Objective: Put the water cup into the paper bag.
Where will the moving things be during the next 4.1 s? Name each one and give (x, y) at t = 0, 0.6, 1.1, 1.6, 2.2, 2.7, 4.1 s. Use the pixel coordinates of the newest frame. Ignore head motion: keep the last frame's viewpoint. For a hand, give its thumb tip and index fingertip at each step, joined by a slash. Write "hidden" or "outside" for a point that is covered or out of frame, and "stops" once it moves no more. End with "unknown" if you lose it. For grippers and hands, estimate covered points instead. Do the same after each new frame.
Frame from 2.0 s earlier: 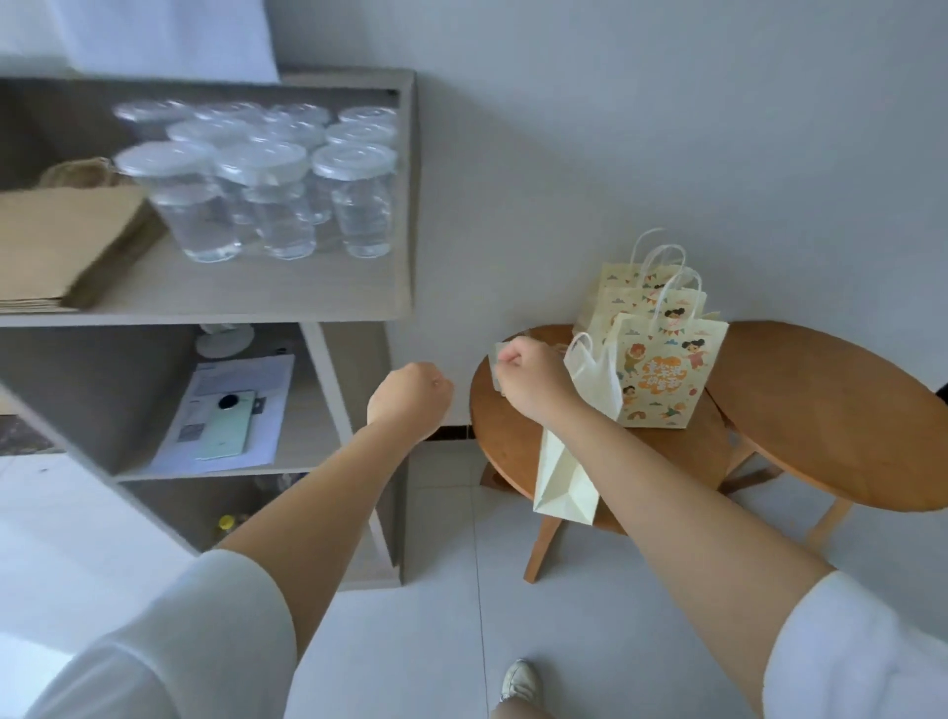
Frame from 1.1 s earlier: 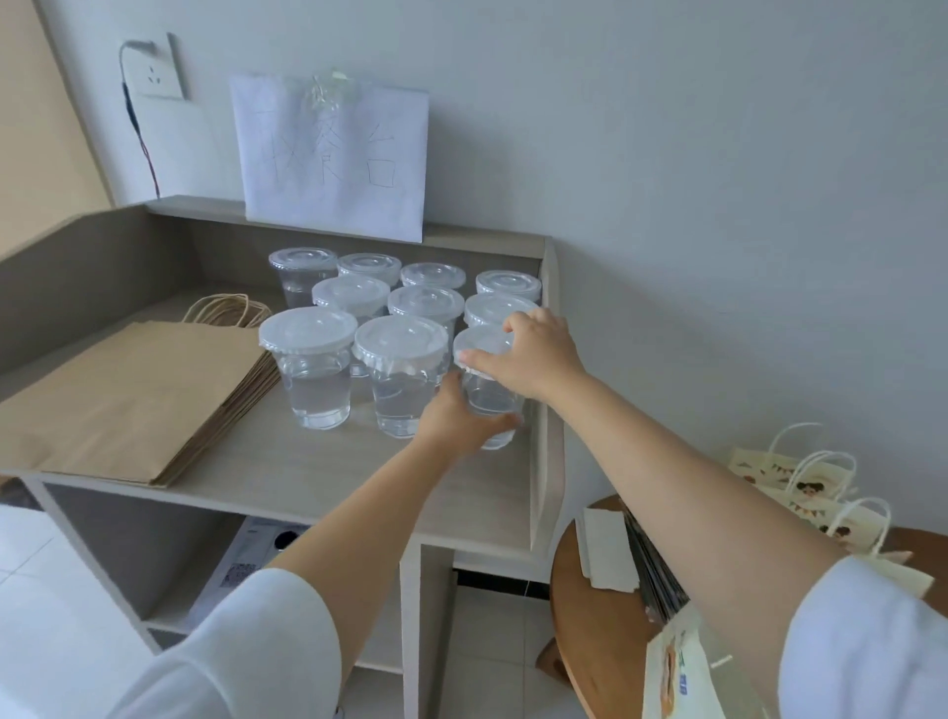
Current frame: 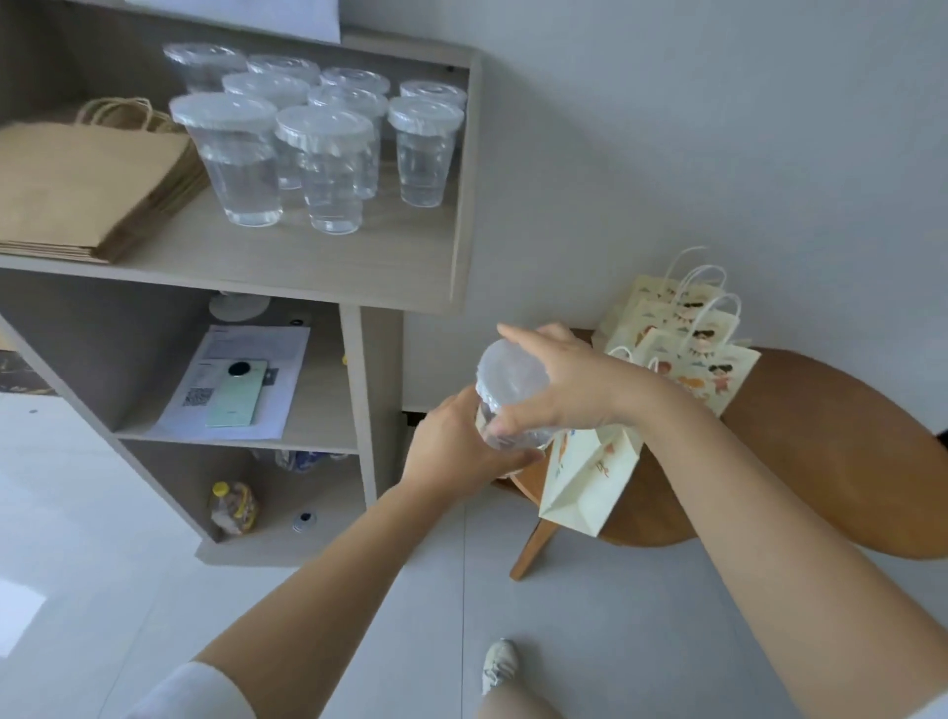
cream cartoon-printed paper bag: (591, 471) (589, 470) (586, 439) (595, 443) (586, 429) (597, 421) (595, 434)
clear lidded water cup: (514, 393) (663, 387) (697, 325) (634, 356) (632, 404) hidden hidden
left hand: (543, 453)/(510, 399) (606, 418)/(604, 412) (627, 411)/(606, 429) (644, 437)/(567, 400) (647, 441)/(576, 387) (637, 440)/(575, 376) (549, 336)/(552, 343)
right hand: (485, 424)/(495, 320) (671, 399)/(661, 328) (727, 323)/(698, 268) (649, 374)/(628, 320) (660, 425)/(616, 369) (614, 463)/(581, 415) (621, 309)/(616, 320)

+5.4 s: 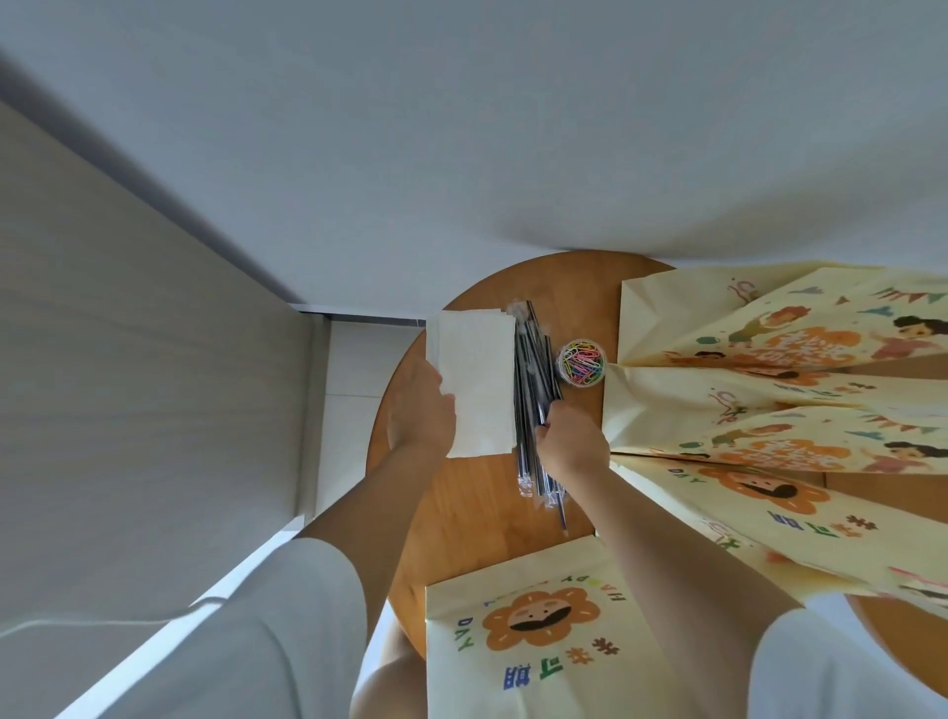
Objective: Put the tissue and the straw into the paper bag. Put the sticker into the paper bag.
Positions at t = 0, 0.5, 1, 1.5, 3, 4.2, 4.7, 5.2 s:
cream cartoon-printed paper bag: (541, 637) (541, 637) (541, 637) (541, 637) (561, 646) stops
white tissue: (477, 381) (478, 376) (481, 398) (481, 386) outside hidden hidden hidden
wrapped black straw: hidden (532, 416) (562, 476) (546, 444) hidden hidden hidden hidden
left hand: (446, 384)/(433, 368) (474, 386)/(483, 378) (497, 415)/(478, 387) (482, 395)/(481, 391) outside (489, 687)/(498, 617) (533, 406)/(542, 393) (526, 399)/(535, 398)
right hand: (541, 417)/(547, 418) (523, 377)/(527, 389) (553, 415)/(566, 445) (537, 395)/(548, 416) unknown

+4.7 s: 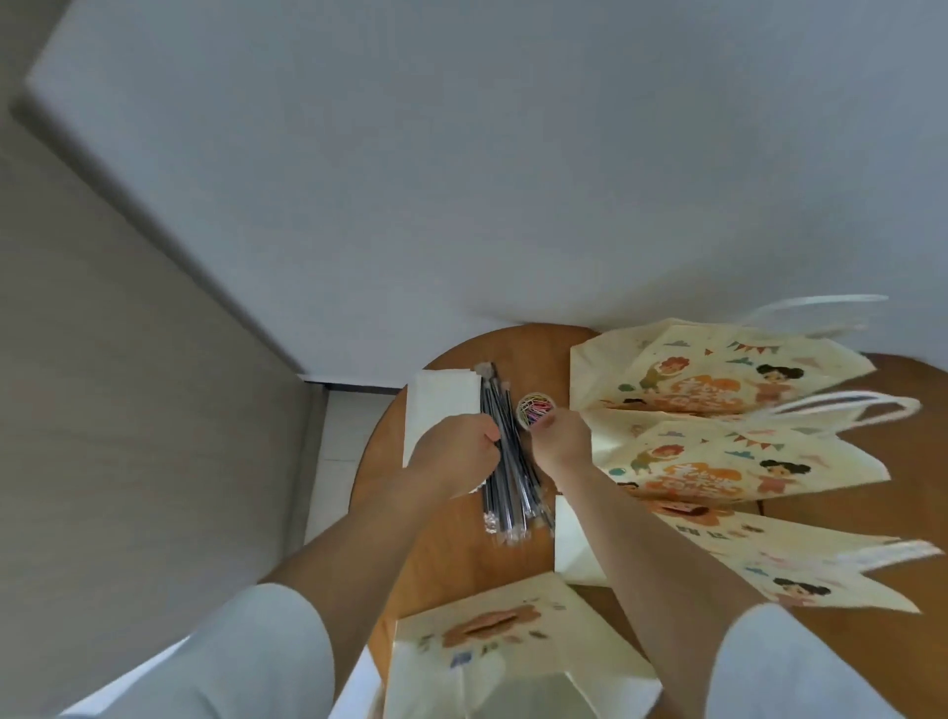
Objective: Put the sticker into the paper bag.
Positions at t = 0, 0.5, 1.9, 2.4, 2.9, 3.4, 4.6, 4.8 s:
cream cartoon-printed paper bag: (511, 652) (511, 652) (511, 652) (511, 652) (511, 652) (512, 681) outside outside
small paper clip: hidden hidden (516, 430) (521, 455) (527, 482) outside hidden hidden
left hand: (485, 438)/(496, 431) (484, 437)/(493, 439) (509, 428)/(518, 436) (544, 408)/(544, 409) (519, 492)/(527, 500) outside outside/(511, 713) outside/(519, 698)
right hand: (546, 422)/(536, 432) (546, 416)/(536, 406) (519, 438)/(507, 440) (558, 432)/(546, 424) (537, 496)/(534, 500) outside outside outside

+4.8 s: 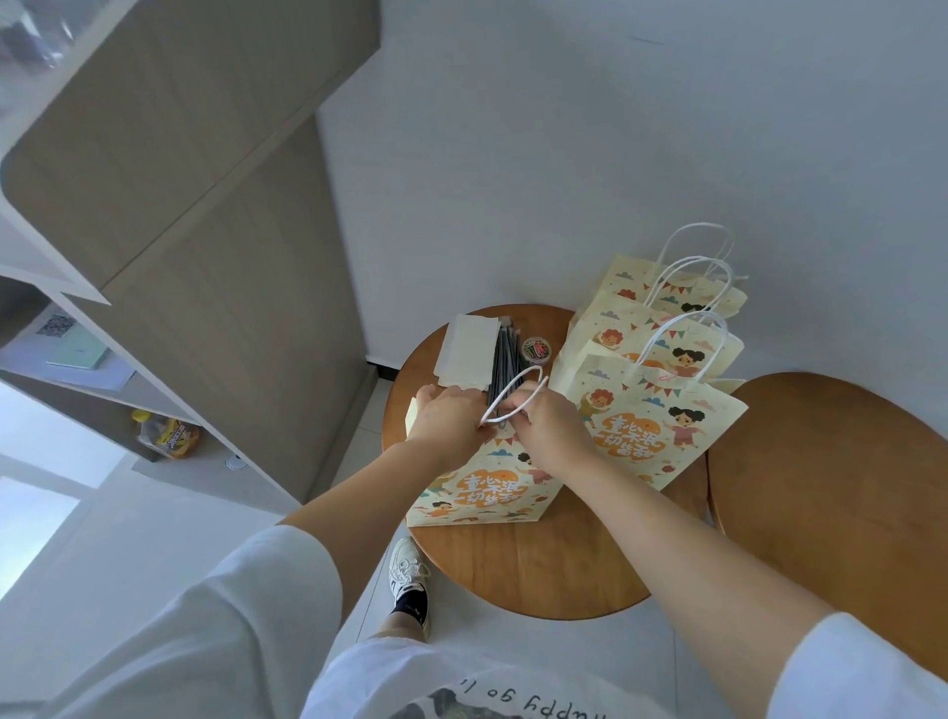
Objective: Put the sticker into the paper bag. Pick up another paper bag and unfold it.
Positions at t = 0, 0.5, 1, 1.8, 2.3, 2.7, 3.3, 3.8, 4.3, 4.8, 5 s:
cream cartoon-printed paper bag: (486, 474) (476, 473) (547, 494) (605, 500) (614, 503) (629, 510) stops
left hand: (492, 416)/(489, 414) (496, 417)/(494, 427) (585, 435)/(564, 425) (592, 434)/(599, 429) (513, 476)/(520, 438) (21, 549)/(51, 481) outside outside outside outside outside
right hand: (509, 401)/(499, 407) (539, 464)/(531, 435) (629, 453)/(630, 457) (699, 478)/(695, 486) (618, 520)/(629, 485) (126, 570)/(169, 514) outside outside outside outside outside

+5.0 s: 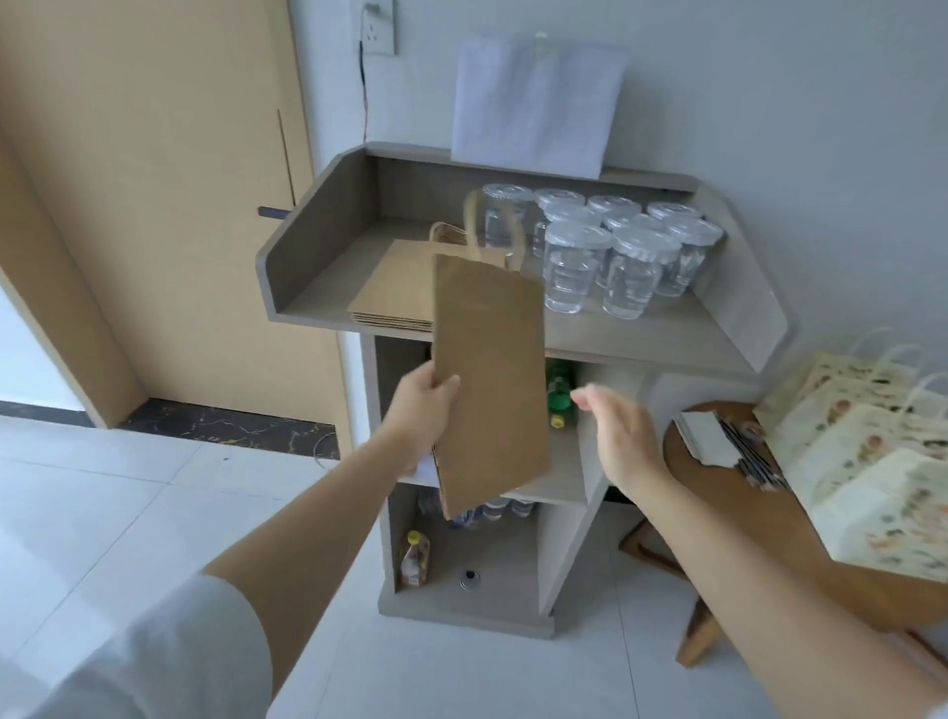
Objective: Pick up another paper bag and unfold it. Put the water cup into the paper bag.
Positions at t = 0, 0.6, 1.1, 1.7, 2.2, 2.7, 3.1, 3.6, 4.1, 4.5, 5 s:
brown kraft paper bag: (490, 378) (684, 452) (746, 488) (734, 498) (816, 519) (802, 501) (801, 499) (782, 524) stops
left hand: (451, 375)/(465, 361) (673, 433)/(661, 427) (784, 488)/(761, 481) (661, 480)/(658, 488) (785, 507)/(799, 524) (793, 469)/(782, 469) (789, 442)/(789, 454) (829, 434)/(813, 460) (710, 344)/(690, 368) (653, 283)/(605, 277) (661, 293)/(626, 263)
right hand: (586, 382)/(563, 395) (695, 434)/(675, 436) (756, 485)/(742, 472) (870, 494)/(863, 485) (911, 530)/(901, 527) (877, 485)/(870, 487) (854, 462)/(860, 471) (906, 448)/(890, 445) (765, 334)/(747, 324) (657, 255)/(662, 242) (649, 263)/(658, 244)

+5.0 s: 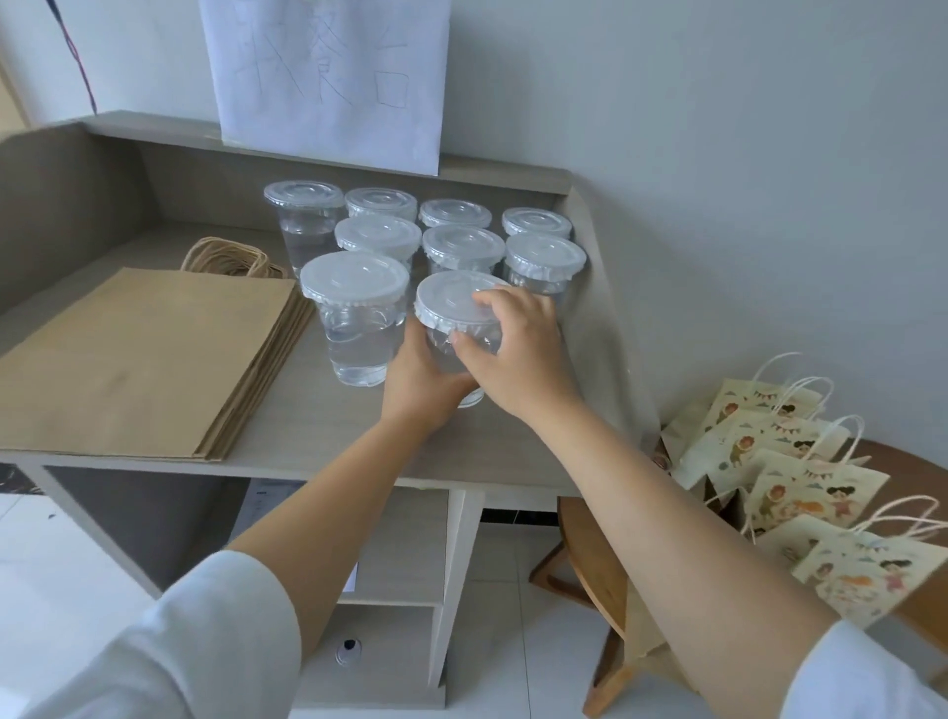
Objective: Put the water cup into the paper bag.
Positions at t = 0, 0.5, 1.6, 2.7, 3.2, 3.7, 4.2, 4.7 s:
clear lidded water cup: (461, 334) (631, 529) (848, 576) (750, 501) (701, 541) (680, 553) (697, 547) (697, 547)
brown kraft paper bag: (659, 615) (659, 615) (687, 569) (667, 542) (691, 533) stops
left hand: (485, 363)/(442, 314) (699, 599)/(628, 503) (729, 562)/(707, 586) (702, 576)/(651, 484) (717, 574)/(673, 484) (720, 561)/(657, 477) (674, 482)/(673, 473) (612, 453)/(613, 454)
right hand: (454, 327)/(474, 292) (660, 591)/(675, 511) (847, 594)/(854, 510) (760, 529)/(735, 459) (724, 559)/(667, 508) (700, 586)/(652, 525) (727, 432)/(729, 440) (655, 457)/(660, 458)

